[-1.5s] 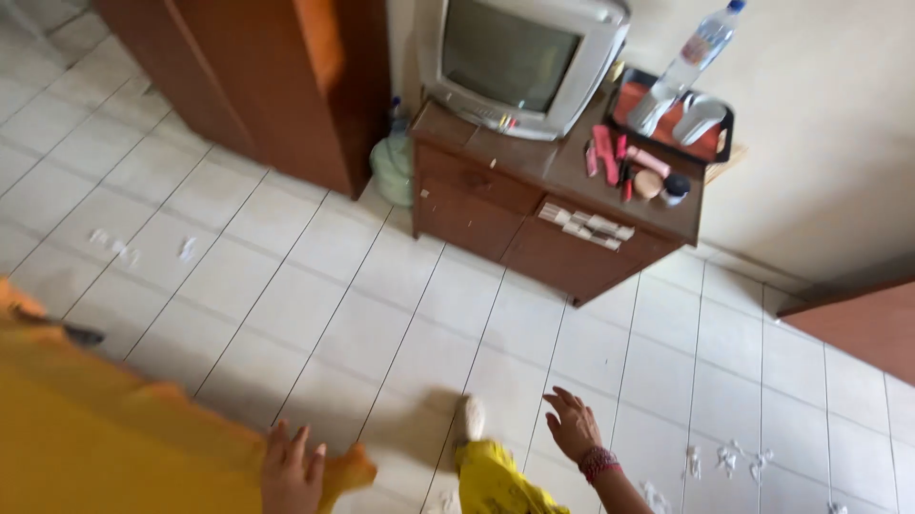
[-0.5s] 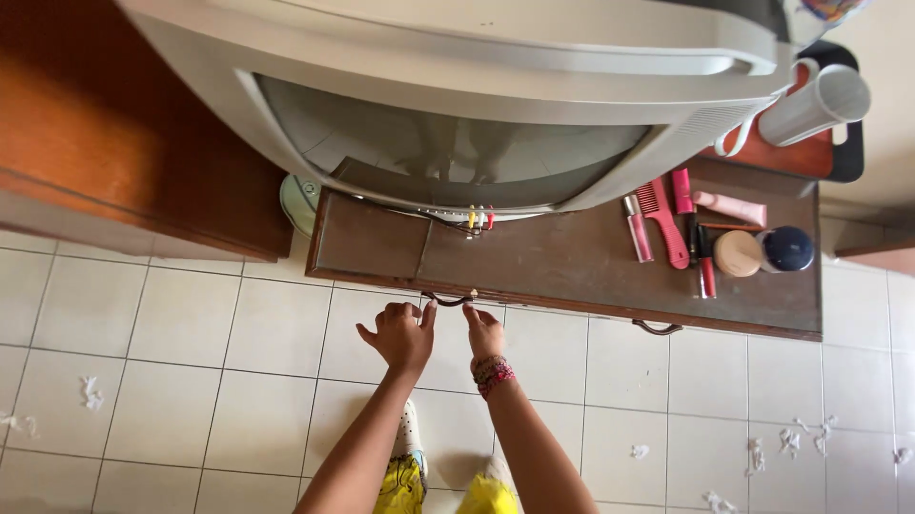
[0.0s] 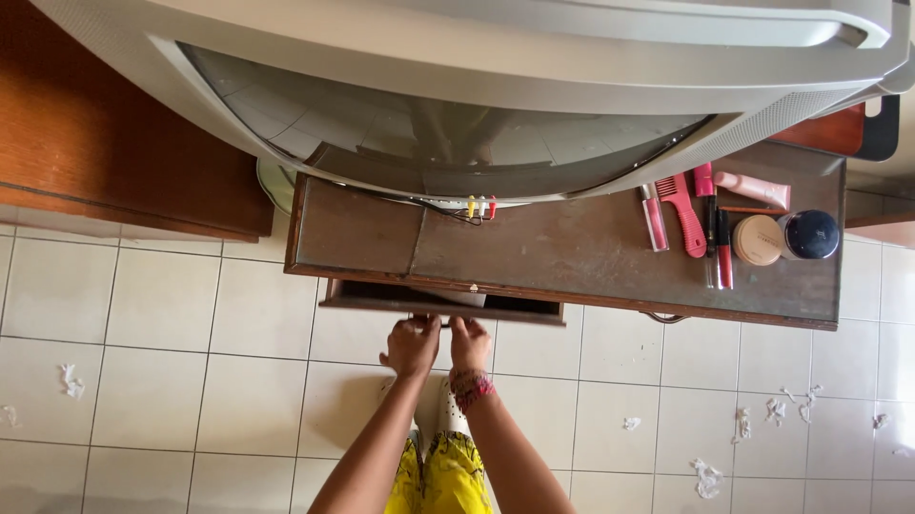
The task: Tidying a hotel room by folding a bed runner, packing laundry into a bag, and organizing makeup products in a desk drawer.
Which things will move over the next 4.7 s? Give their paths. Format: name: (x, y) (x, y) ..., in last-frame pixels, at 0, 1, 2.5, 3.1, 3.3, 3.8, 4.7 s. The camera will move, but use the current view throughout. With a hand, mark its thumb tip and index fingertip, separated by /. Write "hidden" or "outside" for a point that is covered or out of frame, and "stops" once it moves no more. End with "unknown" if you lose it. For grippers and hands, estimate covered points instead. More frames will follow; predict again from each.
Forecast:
brown wooden drawer: (443, 303) (429, 341) (429, 341) (429, 341) (429, 341) (447, 347) (452, 305)
cream tote bag: hidden hidden (425, 307) (452, 336) (460, 344) (411, 446) (432, 383)
white sheet of paper: (460, 297) (452, 314) (486, 311) (480, 312) (478, 312) (472, 312) hidden
left hand: (437, 315)/(431, 330) (414, 364)/(404, 362) (436, 349)/(446, 351) (415, 328)/(424, 324) (415, 371)/(415, 369) (355, 451)/(364, 441) (380, 397)/(378, 394)
right hand: (455, 317)/(456, 326) (430, 353)/(419, 312) (434, 288)/(450, 289) (458, 341)/(483, 328) (498, 329)/(493, 325) (456, 390)/(455, 350) (472, 321)/(486, 260)

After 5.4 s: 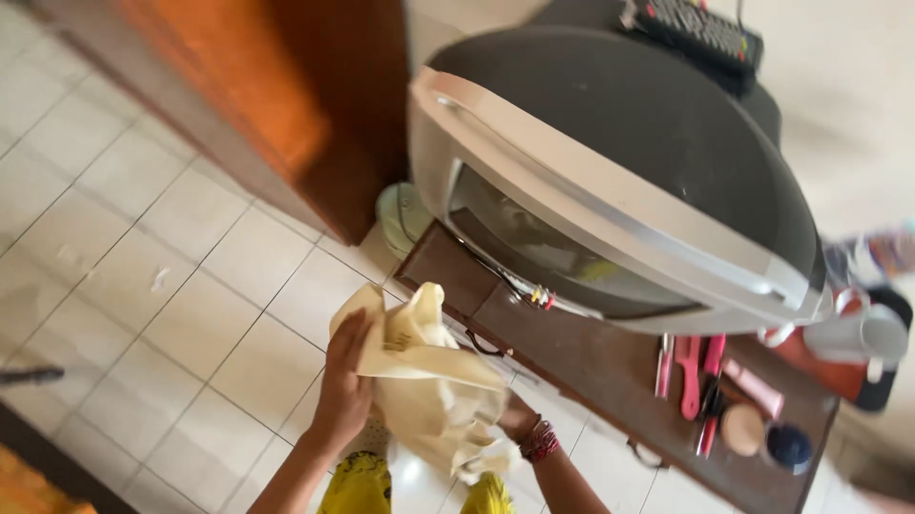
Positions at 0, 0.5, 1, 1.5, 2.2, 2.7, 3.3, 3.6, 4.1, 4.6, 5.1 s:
cream tote bag: (429, 385) outside outside outside outside hidden hidden outside outside outside outside
left hand: (374, 352)/(376, 318) outside outside unknown
right hand: (464, 408)/(462, 352) outside outside outside unknown

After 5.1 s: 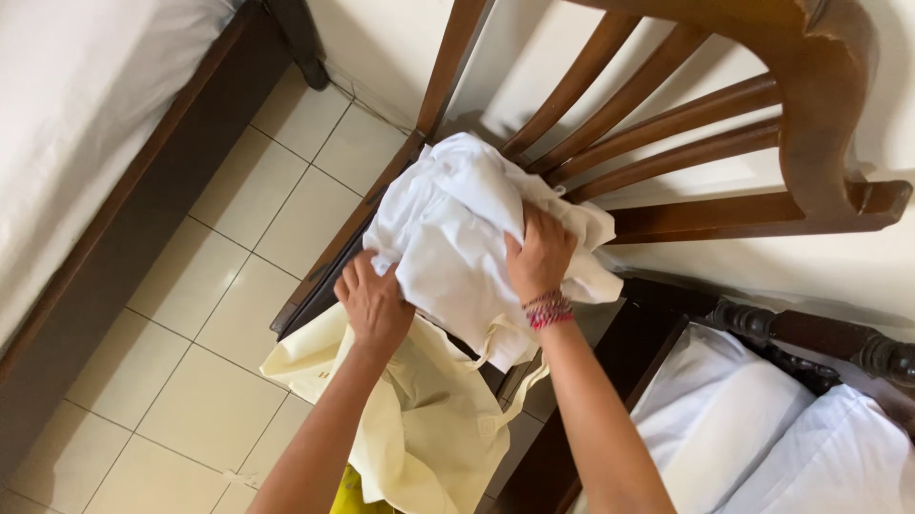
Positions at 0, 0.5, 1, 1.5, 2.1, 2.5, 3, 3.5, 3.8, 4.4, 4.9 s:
cream tote bag: (412, 414) (412, 414) (417, 425) (319, 336) (357, 412) (312, 357) (306, 351) (322, 337) (310, 393) (347, 364) (348, 367)
bundle of white laundry: (475, 240) (477, 229) (498, 231) (564, 254) (664, 384) (393, 359) (399, 395) (416, 304) (359, 356) (376, 350) (376, 350)
folded white linens with drawstring: hidden hidden hidden (332, 334) (332, 334) (332, 334) (332, 334) (332, 334) (332, 334) (332, 334) (490, 297)
left hand: (406, 289)/(399, 262) (445, 272)/(418, 239) (350, 350)/(354, 340) (349, 346)/(257, 285) (326, 333)/(372, 312) (299, 347)/(331, 307) (308, 388)/(303, 346) (299, 426)/(314, 404) (255, 442)/(207, 415) (339, 357)/(308, 299) (338, 362)/(308, 312)
right hand: (500, 237)/(523, 207) (453, 286)/(487, 220) (527, 255)/(530, 222) (599, 281)/(611, 243) outside (419, 396)/(419, 374) (398, 318)/(396, 299) (336, 326)/(349, 305) (322, 377)/(336, 334) (463, 331)/(465, 289) (498, 320)/(496, 291)

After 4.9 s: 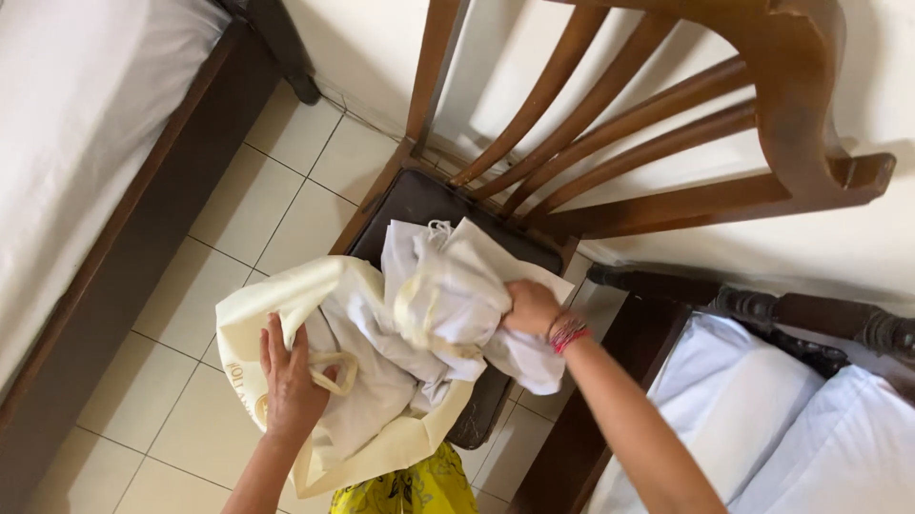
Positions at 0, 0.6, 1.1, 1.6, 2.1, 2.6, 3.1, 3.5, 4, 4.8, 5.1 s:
cream tote bag: (343, 374) (334, 376) (314, 357) (223, 382) (246, 410) (295, 369) outside (429, 408) (441, 335) (419, 331) (417, 323)
folded white linens with drawstring: (465, 293) (518, 357) outside (158, 483) (245, 417) (415, 369) stops
left hand: (336, 370)/(301, 322) (296, 378)/(265, 325) (258, 387)/(234, 318) (232, 417)/(238, 340) (135, 440)/(203, 409) (91, 469)/(115, 443) outside/(63, 511) (214, 486)/(232, 382) (385, 426)/(336, 403) (333, 408)/(302, 405) (380, 435)/(366, 430)
right hand: (493, 318)/(490, 289) (614, 348)/(597, 310) (421, 455)/(426, 412) (307, 380)/(328, 338) (322, 360)/(324, 334) (496, 273)/(484, 281) (668, 389)/(630, 387) (602, 393)/(618, 332) (465, 440)/(430, 371) (492, 293)/(499, 290) (436, 214)/(452, 209)

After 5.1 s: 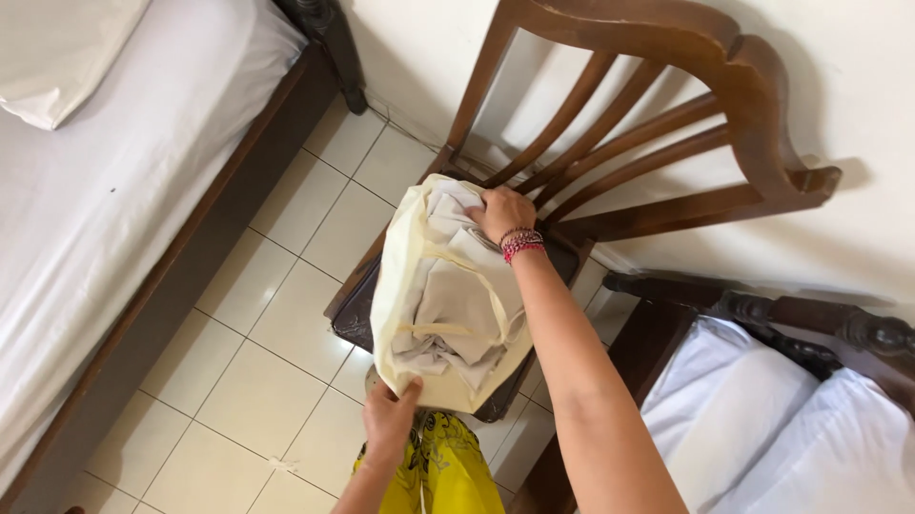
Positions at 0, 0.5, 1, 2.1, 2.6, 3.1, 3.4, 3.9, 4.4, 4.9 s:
cream tote bag: (450, 293) (440, 295) (442, 291) (460, 331) (459, 322) stops
left hand: (416, 380)/(403, 378) (360, 374)/(338, 393) (470, 321)/(455, 309) (461, 339)/(450, 341) (459, 322)/(451, 328) (440, 293)/(421, 295) (387, 311)/(375, 317) (469, 322)/(471, 319) (461, 306)/(459, 300) (451, 319)/(463, 309)
right hand: (472, 204)/(484, 201) (531, 190)/(538, 203) (538, 358)/(540, 325) (478, 320)/(468, 311) (467, 306)/(470, 284) (490, 304)/(490, 304) (543, 317)/(544, 319) (479, 287)/(479, 282) (487, 307)/(478, 302) (478, 283)/(480, 286)

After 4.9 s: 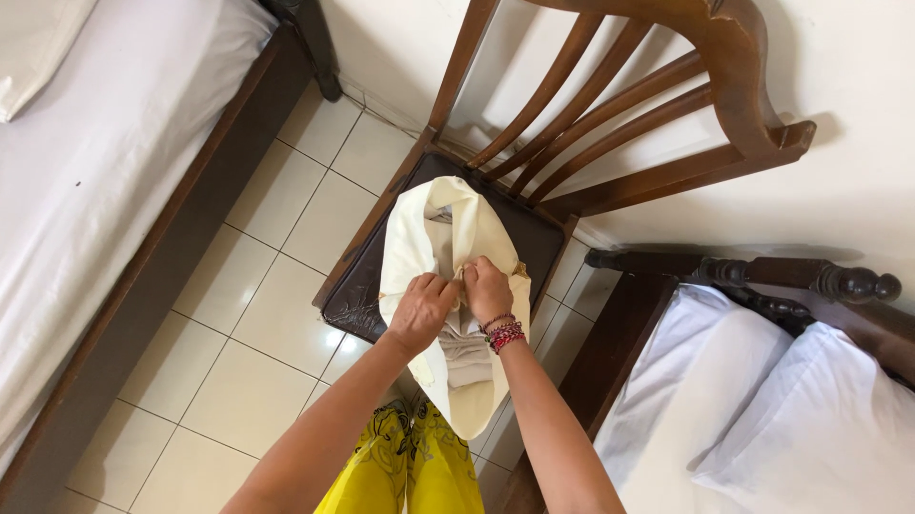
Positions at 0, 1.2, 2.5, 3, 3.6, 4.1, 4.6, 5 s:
cream tote bag: (455, 303) (441, 305) (357, 313) outside outside outside outside outside
left hand: (444, 301)/(455, 289) (411, 304)/(383, 283) (413, 365)/(385, 343) unknown
right hand: (468, 264)/(470, 267) (453, 314)/(468, 295) unknown

